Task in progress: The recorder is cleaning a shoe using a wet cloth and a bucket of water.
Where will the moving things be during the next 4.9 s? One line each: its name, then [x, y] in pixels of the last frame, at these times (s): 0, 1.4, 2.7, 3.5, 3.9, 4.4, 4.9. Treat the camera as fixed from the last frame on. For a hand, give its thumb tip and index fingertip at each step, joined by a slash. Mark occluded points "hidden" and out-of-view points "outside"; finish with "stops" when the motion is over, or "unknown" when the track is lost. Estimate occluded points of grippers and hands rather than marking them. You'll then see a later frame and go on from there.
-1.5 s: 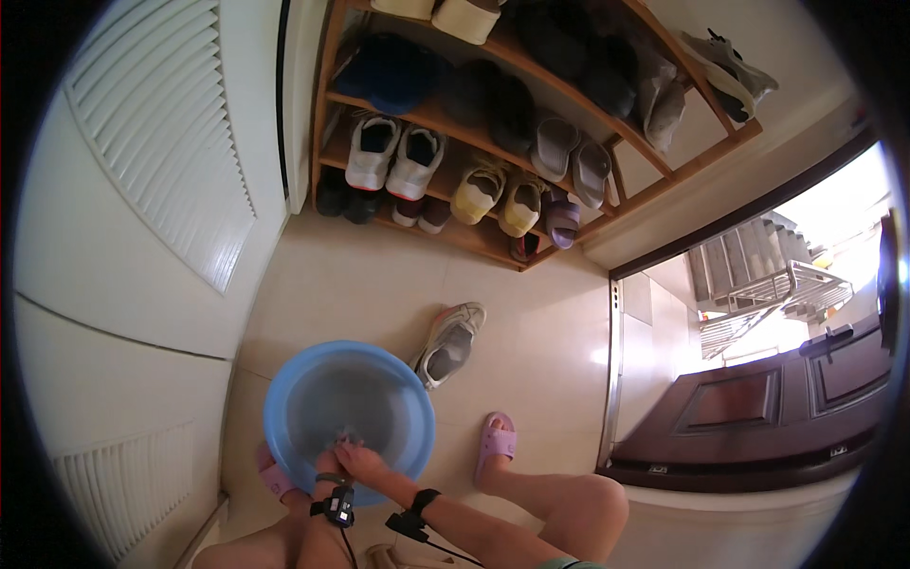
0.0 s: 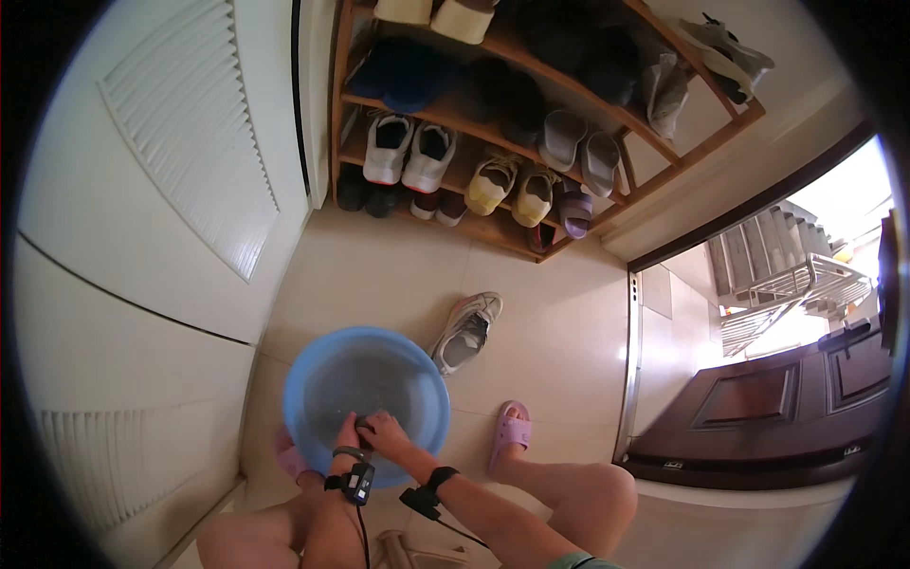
gray cloth: [363, 427] [356, 414] [379, 418] hidden hidden [405, 404] [393, 387]
left hand: [347, 408]/[359, 411] [357, 371]/[363, 388] [367, 371]/[374, 395] [373, 371]/[367, 403] [374, 368]/[373, 397] [403, 395]/[410, 388] [379, 381]/[378, 357]
right hand: [357, 436]/[360, 423] [362, 428]/[364, 412] [376, 447]/[378, 397] [399, 428]/[398, 401] [393, 426]/[392, 403] [424, 403]/[424, 391] [453, 382]/[448, 367]

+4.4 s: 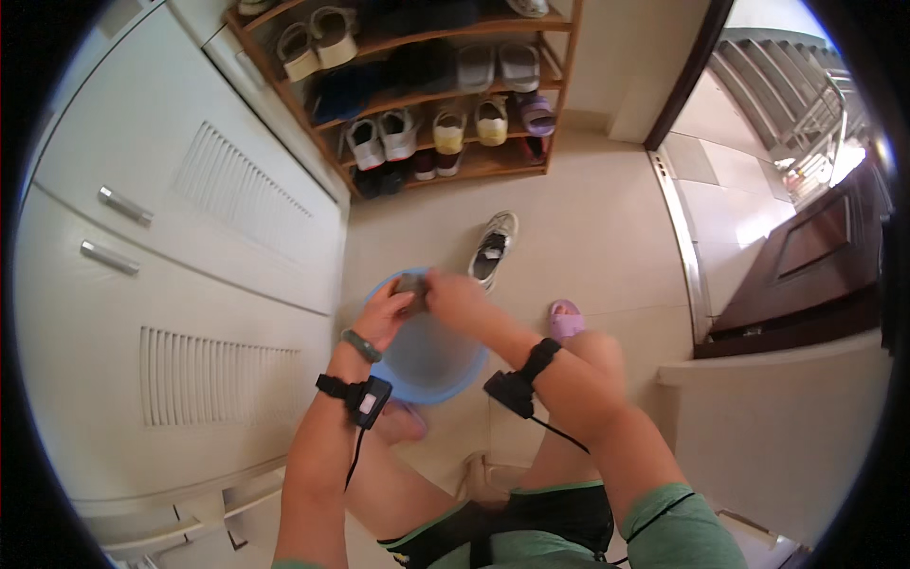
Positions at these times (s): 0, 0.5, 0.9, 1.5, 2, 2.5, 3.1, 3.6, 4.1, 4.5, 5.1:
gray cloth: [412, 292] [396, 278] [424, 305] [446, 285] [467, 297] [573, 228] [627, 250] [626, 261] [608, 238] [575, 220] [479, 211]
beige sneaker with black laces: [492, 249] [492, 249] [492, 249] [492, 249] [492, 249] [492, 249] [492, 249] [500, 235] [527, 187] [549, 191] [434, 243]
left hand: [400, 280]/[412, 278] [381, 274]/[382, 262] [402, 280]/[429, 281] [438, 257]/[452, 263] [455, 249]/[461, 267] [462, 271]/[470, 280] [492, 265]/[494, 273] [478, 250]/[482, 256] [489, 204]/[508, 204] [476, 193]/[495, 184] [425, 231]/[447, 226]
right hand: [429, 289]/[431, 281] [440, 264]/[441, 257] [434, 262]/[414, 276] [464, 256]/[456, 265] [470, 274]/[460, 279] [597, 211]/[574, 204] [658, 237]/[626, 223] [657, 246]/[622, 233] [640, 227]/[611, 214] [602, 211]/[583, 196] [475, 206]/[480, 191]

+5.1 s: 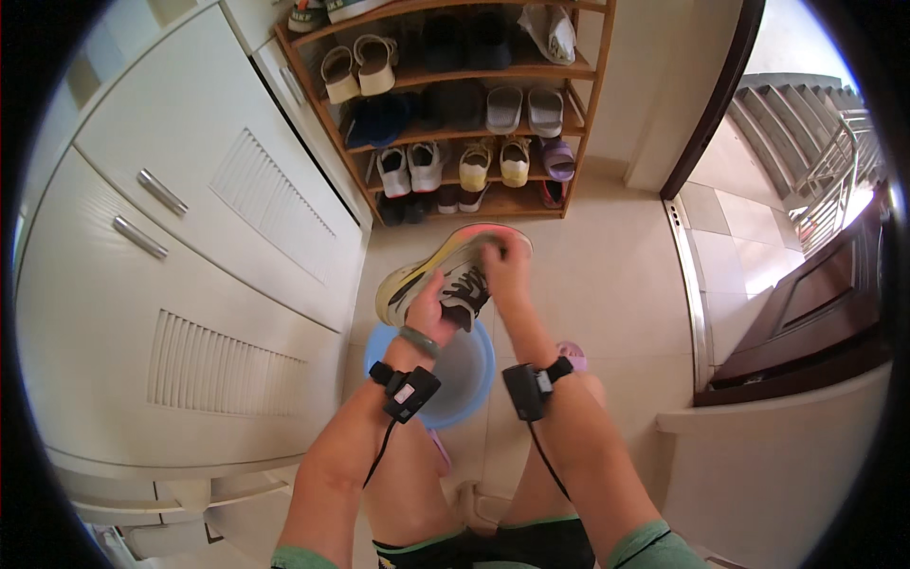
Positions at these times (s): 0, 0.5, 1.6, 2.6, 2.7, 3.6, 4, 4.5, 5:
gray cloth: [491, 249] [465, 233] [439, 248] [555, 206] [563, 203] [531, 199] [507, 210] [583, 218] [415, 253]
beige sneaker with black laces: [446, 275] [342, 256] [323, 292] [382, 270] [380, 266] [370, 293] [376, 281] [386, 281] [376, 293]
left hand: [439, 263]/[459, 261] [410, 265]/[427, 259] [415, 255]/[436, 245] [421, 251]/[453, 239] [417, 248]/[449, 236] [457, 265]/[470, 264] [451, 260]/[464, 258] [455, 267]/[467, 267] [476, 281]/[476, 275]
right hand: [487, 244]/[493, 230] [473, 229]/[474, 213] [451, 243]/[457, 230] [543, 195]/[549, 190] [554, 190]/[561, 185] [553, 202]/[550, 193] [519, 204]/[523, 189] [578, 201]/[580, 191] [447, 238]/[445, 225]

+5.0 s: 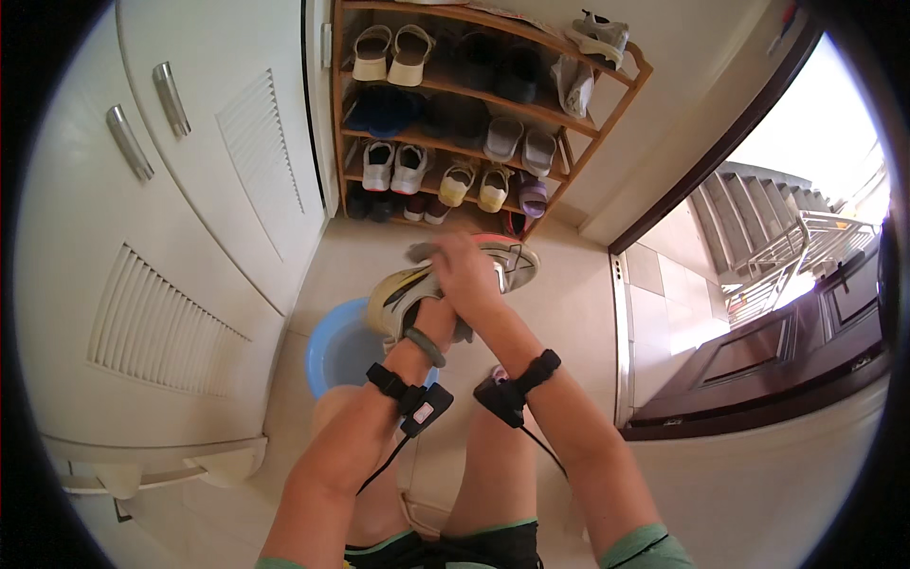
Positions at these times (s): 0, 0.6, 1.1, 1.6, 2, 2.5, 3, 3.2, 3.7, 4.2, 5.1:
gray cloth: [424, 253] [543, 234] [498, 272] [476, 308] [474, 280] [465, 241] [502, 202] [451, 324] [458, 250] [515, 224] [539, 231]
beige sneaker with black laces: [434, 284] [445, 272] [473, 272] [466, 257] [461, 258] [453, 257] [457, 245] [457, 244] [440, 254] [443, 253] [448, 256]
left hand: [471, 294]/[470, 288] [443, 270]/[451, 270] [440, 275]/[451, 272] [429, 265]/[438, 259] [428, 271]/[439, 262] [427, 268]/[438, 261] [427, 264]/[437, 256] [425, 258]/[433, 254] [430, 259]/[444, 255] [449, 260]/[460, 259] [433, 257]/[453, 251]
right hand: [459, 248]/[459, 235] [556, 229]/[559, 218] [511, 264]/[511, 252] [488, 299]/[489, 290] [470, 277]/[473, 267] [479, 253]/[483, 246] [503, 227]/[507, 216] [458, 316]/[459, 305] [481, 256]/[483, 248] [508, 239]/[513, 215] [559, 203]/[551, 198]

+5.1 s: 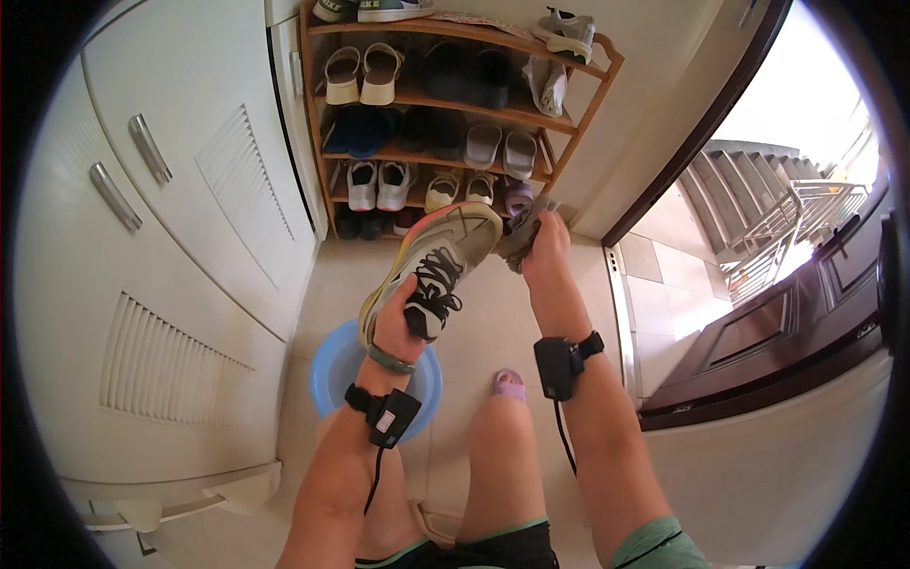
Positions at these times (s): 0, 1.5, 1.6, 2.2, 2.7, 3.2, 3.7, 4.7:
gray cloth: [523, 233] [438, 270] [433, 287] [434, 282] [451, 260] [480, 238] [440, 318] [556, 223]
beige sneaker with black laces: [432, 270] [436, 255] [428, 256] [430, 255] [429, 263] [432, 263] [419, 256] [452, 271]
left hand: [417, 273]/[437, 264] [408, 279]/[419, 270] [390, 280]/[406, 269] [389, 286]/[399, 277] [399, 283]/[412, 272] [396, 286]/[410, 275] [380, 284]/[397, 273] [457, 291]/[452, 276]
right hand: [541, 204]/[532, 198] [448, 273]/[446, 259] [436, 300]/[434, 286] [439, 300]/[438, 285] [463, 262]/[462, 250] [493, 236]/[493, 222] [461, 319]/[461, 309] [563, 220]/[562, 217]

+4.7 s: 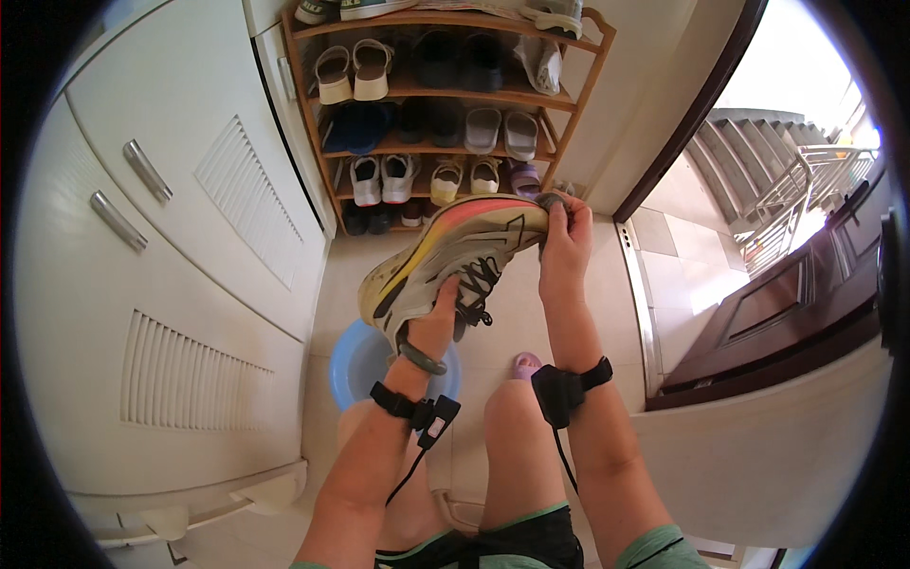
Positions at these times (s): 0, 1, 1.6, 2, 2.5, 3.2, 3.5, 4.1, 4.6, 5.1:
gray cloth: [552, 203] [491, 247] [560, 243] [488, 243] [514, 257] [530, 288] [531, 248] [463, 232] [488, 220] [457, 236]
beige sneaker with black laces: [451, 260] [433, 297] [432, 290] [431, 298] [439, 298] [441, 284] [428, 266] [426, 270] [433, 264] [417, 262]
left hand: [457, 280]/[451, 266] [476, 294]/[472, 281] [460, 300]/[462, 283] [472, 296]/[472, 277] [477, 304]/[474, 286] [455, 280]/[456, 273] [409, 263]/[423, 259] [407, 268]/[423, 262] [412, 263]/[427, 257] [382, 256]/[409, 249]
right hand: [558, 200]/[557, 196] [490, 264]/[485, 253] [565, 222]/[558, 221] [501, 247]/[499, 238] [525, 248]/[520, 239] [540, 257]/[537, 253] [549, 232]/[546, 225] [447, 269]/[451, 246] [473, 248]/[479, 228] [460, 257]/[460, 242]

